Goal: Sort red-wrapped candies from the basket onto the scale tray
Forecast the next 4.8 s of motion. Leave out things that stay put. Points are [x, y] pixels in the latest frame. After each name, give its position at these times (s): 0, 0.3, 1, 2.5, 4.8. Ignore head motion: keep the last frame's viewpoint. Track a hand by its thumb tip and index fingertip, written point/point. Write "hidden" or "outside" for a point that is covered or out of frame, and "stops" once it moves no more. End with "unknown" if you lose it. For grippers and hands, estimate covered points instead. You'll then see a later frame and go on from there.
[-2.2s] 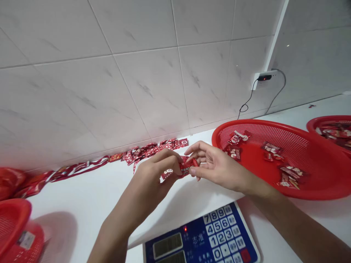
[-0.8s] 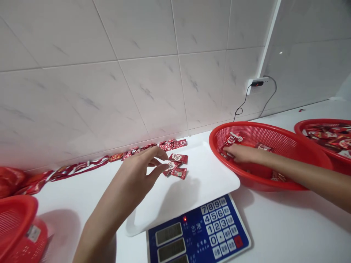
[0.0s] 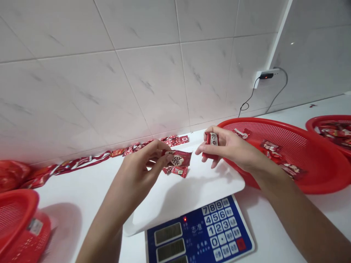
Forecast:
dark red candy packet with white emblem: [179, 159] [185, 153] [172, 154] [175, 182] [175, 182]
red candy packet with white label: [212, 142] [205, 145] [204, 151] [182, 150] [190, 168]
left hand: [171, 153]/[171, 159] [176, 159]/[179, 168] [165, 151]/[164, 154] [172, 153]/[172, 159] [167, 158]/[169, 158]
right hand: [193, 150]/[202, 142] [187, 156]/[194, 145] [192, 139]/[196, 141] [184, 143]/[188, 146] [266, 170]/[271, 165]

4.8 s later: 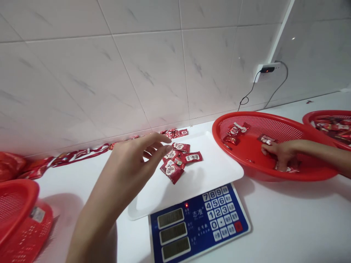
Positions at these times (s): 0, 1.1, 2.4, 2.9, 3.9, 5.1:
orange-red candy packet: hidden [190, 135] [193, 150] [192, 150] [188, 147] [179, 149]
left hand: [171, 147]/[171, 148] [190, 146]/[189, 150] [189, 143]/[185, 138] [191, 143]/[181, 138] [195, 150]/[190, 158] [180, 146]/[176, 155]
right hand: [263, 162]/[269, 157] [190, 149]/[191, 140] [214, 136]/[213, 144] [189, 140]/[202, 153] [186, 143]/[198, 153] [244, 159]/[231, 151]

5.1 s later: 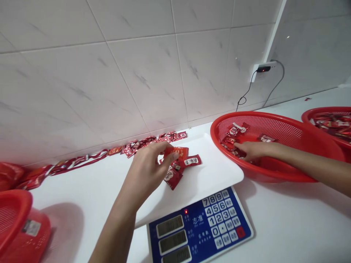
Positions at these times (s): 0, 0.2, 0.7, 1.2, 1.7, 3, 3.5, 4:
orange-red candy packet: [177, 153] [176, 152] [171, 173] stops
dark red candy packet with white lettering: hidden [238, 145] [194, 146] [190, 147] [188, 146] [186, 149] [172, 144] [175, 154]
left hand: [177, 151]/[173, 160] [177, 148]/[171, 158] [179, 144]/[181, 153] [188, 151]/[177, 166] [183, 150]/[176, 161] [181, 150]/[179, 156] [169, 147]/[167, 150] [164, 151]/[167, 150]
right hand: [243, 161]/[231, 152] [241, 149]/[238, 151] [200, 144]/[198, 142] [183, 155]/[186, 156] [187, 148]/[181, 152] [186, 152]/[189, 142] unknown

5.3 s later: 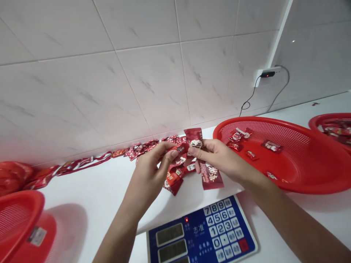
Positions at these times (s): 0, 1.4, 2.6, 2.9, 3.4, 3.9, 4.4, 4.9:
orange-red candy packet: [173, 178] [173, 178] [173, 178] [173, 178] [173, 178] [170, 175] [162, 168] [150, 148]
small bright red candy packet: [181, 150] [183, 153] [185, 167] [185, 170] stops
dark red candy packet with round emblem: [194, 139] [197, 143] [189, 159] [184, 155] [184, 153] [197, 145] [195, 148] [182, 156]
large dark red candy packet: [211, 176] [214, 178] [220, 185] [221, 183] [220, 180] [231, 171] [226, 171] [220, 172]
left hand: [178, 149]/[179, 154] [185, 153]/[178, 169] [184, 156]/[177, 165] [184, 156]/[176, 167] [180, 154]/[175, 164] [174, 182]/[167, 176] [159, 166]/[161, 172] [149, 151]/[148, 147]
right hand: [183, 151]/[186, 156] [181, 159]/[191, 168] [179, 169]/[194, 174] [181, 160]/[188, 167] [183, 155]/[189, 164] [197, 146]/[202, 154] [194, 150]/[197, 156] [193, 148]/[188, 142]

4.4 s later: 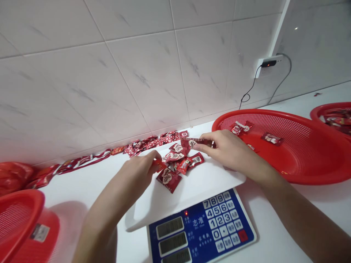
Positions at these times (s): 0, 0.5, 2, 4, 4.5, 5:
dark red candy packet with white emblem: [169, 179] [169, 179] [169, 179] [139, 167] hidden hidden
red candy packet with white label: [195, 159] [195, 159] [195, 159] [150, 136] hidden hidden
orange-red candy packet: [160, 164] [144, 144] [183, 150] [208, 172] outside hidden
small bright red candy packet: [184, 166] [184, 166] [184, 166] [151, 153] hidden hidden
dark red candy packet with round emblem: [192, 143] [180, 151] hidden [155, 149] hidden hidden
large dark red candy packet: [224, 165] [218, 166] [215, 147] hidden hidden hidden
left hand: [157, 162]/[159, 168] [144, 147]/[143, 143] [175, 156]/[175, 148] [158, 130]/[156, 150] unknown
right hand: [192, 145]/[195, 151] [190, 143]/[185, 137] [190, 149]/[194, 154] [213, 179]/[203, 177] outside [194, 136]/[188, 132]

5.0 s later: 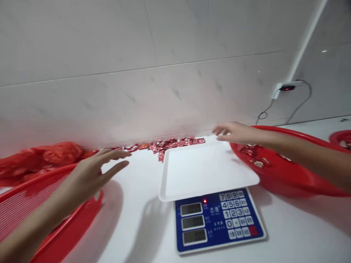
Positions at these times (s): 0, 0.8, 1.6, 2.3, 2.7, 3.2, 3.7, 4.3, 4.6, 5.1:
orange-red candy packet: hidden hidden [201, 144] [204, 140] [203, 140] [199, 158] [205, 160] stops
dark red candy packet with round emblem: hidden hidden [214, 139] [225, 150] [226, 150] [223, 140] [203, 142] [202, 139] [205, 142] [205, 142]
left hand: [130, 159]/[129, 157] [197, 154]/[196, 152] [201, 144]/[199, 151] [203, 138]/[200, 143] [206, 142]/[203, 153] [194, 155]/[192, 164] [204, 142]/[202, 148] [203, 139]/[201, 145] [198, 141]/[206, 137] [202, 135]/[203, 144]
right hand: [216, 140]/[210, 137] [257, 170]/[247, 163] [202, 142]/[200, 142] [205, 138]/[209, 147] [205, 138]/[205, 146] [206, 134]/[208, 140] [207, 135]/[199, 144] [204, 140]/[206, 147] [207, 137]/[202, 147] [206, 143]/[204, 142]

